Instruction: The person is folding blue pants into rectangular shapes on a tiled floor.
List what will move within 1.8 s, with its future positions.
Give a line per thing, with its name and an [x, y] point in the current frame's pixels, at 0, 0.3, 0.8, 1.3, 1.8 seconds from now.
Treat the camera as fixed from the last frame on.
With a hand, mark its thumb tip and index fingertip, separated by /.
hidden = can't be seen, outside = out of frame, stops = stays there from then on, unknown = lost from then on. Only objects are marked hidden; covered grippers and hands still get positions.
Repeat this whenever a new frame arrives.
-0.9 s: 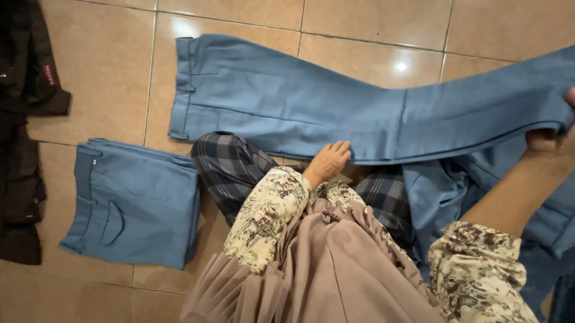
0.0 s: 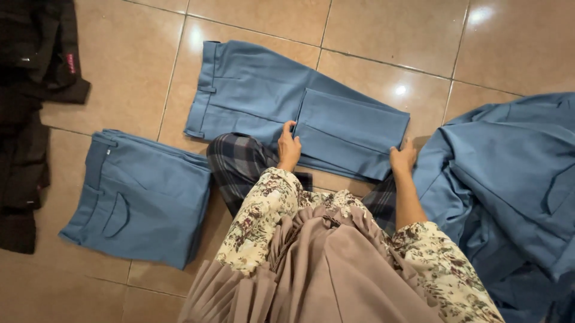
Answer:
blue pants: [301, 109] [304, 107] [376, 114] [333, 109] [323, 115]
left hand: [297, 139]/[294, 123] [301, 144]/[302, 132] [360, 160]/[366, 144] [274, 117]/[277, 126] [283, 142]/[265, 134]
right hand: [391, 148]/[408, 137] [392, 145]/[402, 142] [480, 127]/[485, 116] [322, 126]/[325, 114] [324, 172]/[334, 144]

